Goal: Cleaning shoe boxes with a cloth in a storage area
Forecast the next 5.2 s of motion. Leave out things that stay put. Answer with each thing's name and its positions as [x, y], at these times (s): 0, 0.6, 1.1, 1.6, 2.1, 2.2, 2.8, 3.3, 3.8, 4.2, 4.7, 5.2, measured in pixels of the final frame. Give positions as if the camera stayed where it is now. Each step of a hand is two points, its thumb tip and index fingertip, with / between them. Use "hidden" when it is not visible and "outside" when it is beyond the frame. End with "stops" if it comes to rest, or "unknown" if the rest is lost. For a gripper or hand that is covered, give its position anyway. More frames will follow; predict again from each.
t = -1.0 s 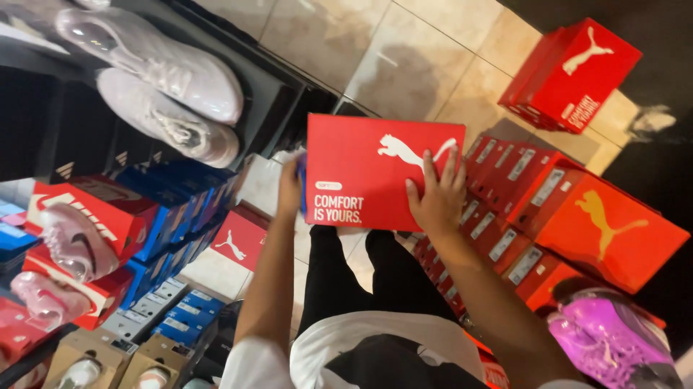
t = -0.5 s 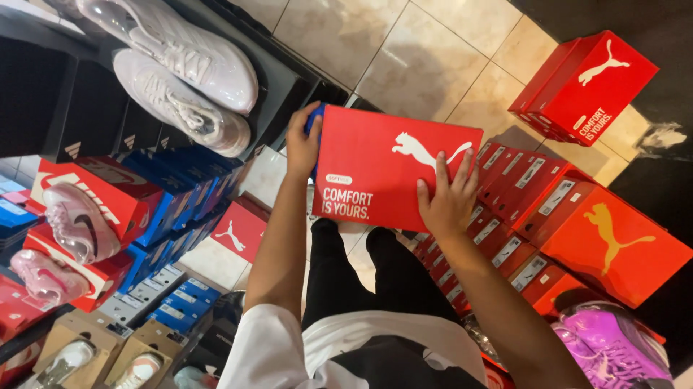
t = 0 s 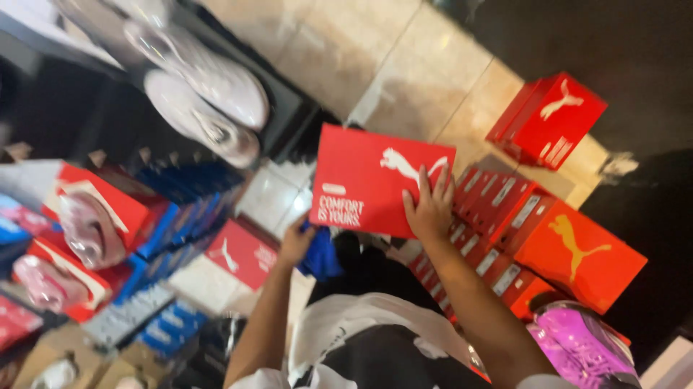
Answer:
red Puma shoe box: [382, 182] [393, 169] [396, 140] [393, 146] [391, 144] [390, 145] [400, 141] [402, 139] [394, 185] [393, 184] [444, 195] [557, 223]
blue cloth: [319, 254] [345, 151] [425, 118] [445, 112] [409, 106] [419, 114] [443, 113] [446, 156] [270, 269] [316, 204] [333, 243] [396, 257]
left hand: [320, 223]/[315, 208] [326, 130]/[317, 108] [457, 120]/[472, 96] [496, 109]/[501, 95] [447, 99]/[451, 88] [464, 111]/[470, 95] [486, 116]/[495, 103] [482, 166]/[494, 147] [274, 227]/[280, 243] [335, 178]/[326, 163] [362, 222]/[363, 203] [457, 222]/[442, 190]
right hand: [404, 190]/[422, 166] [493, 141]/[473, 145] [458, 166]/[457, 136] [453, 178]/[449, 156] [455, 169]/[451, 140] [457, 170]/[453, 142] [464, 170]/[459, 141] [469, 169]/[462, 152] [468, 229]/[454, 189] [431, 203]/[448, 200] [498, 227]/[513, 208] [674, 269]/[670, 229]

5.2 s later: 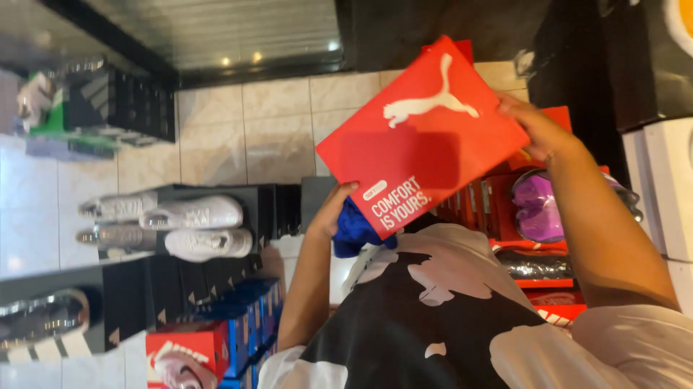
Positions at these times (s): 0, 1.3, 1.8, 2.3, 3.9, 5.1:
red Puma shoe box: [422, 136] [468, 49] [458, 79] [457, 76] [456, 81] [457, 53]
blue cloth: [355, 229] [426, 75] [424, 109] [428, 105] [423, 105] [374, 147]
left hand: [362, 180]/[355, 172] [451, 54]/[436, 66] [439, 88]/[430, 93] [440, 80]/[426, 92] [438, 79]/[426, 90] [363, 132]/[369, 139]
right hand: [503, 106]/[490, 87] [490, 70]/[486, 77] [480, 76]/[480, 77] [479, 67]/[476, 77] [480, 73]/[484, 82] [388, 170]/[378, 152]

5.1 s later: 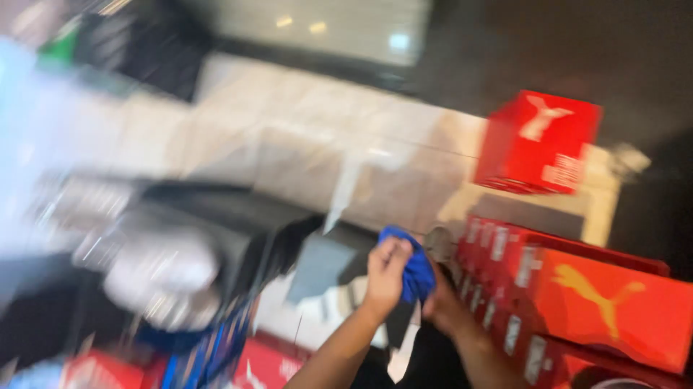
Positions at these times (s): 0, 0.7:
blue cloth: [412, 266] outside
left hand: [404, 244]/[409, 257] outside
right hand: [419, 312]/[412, 261] outside

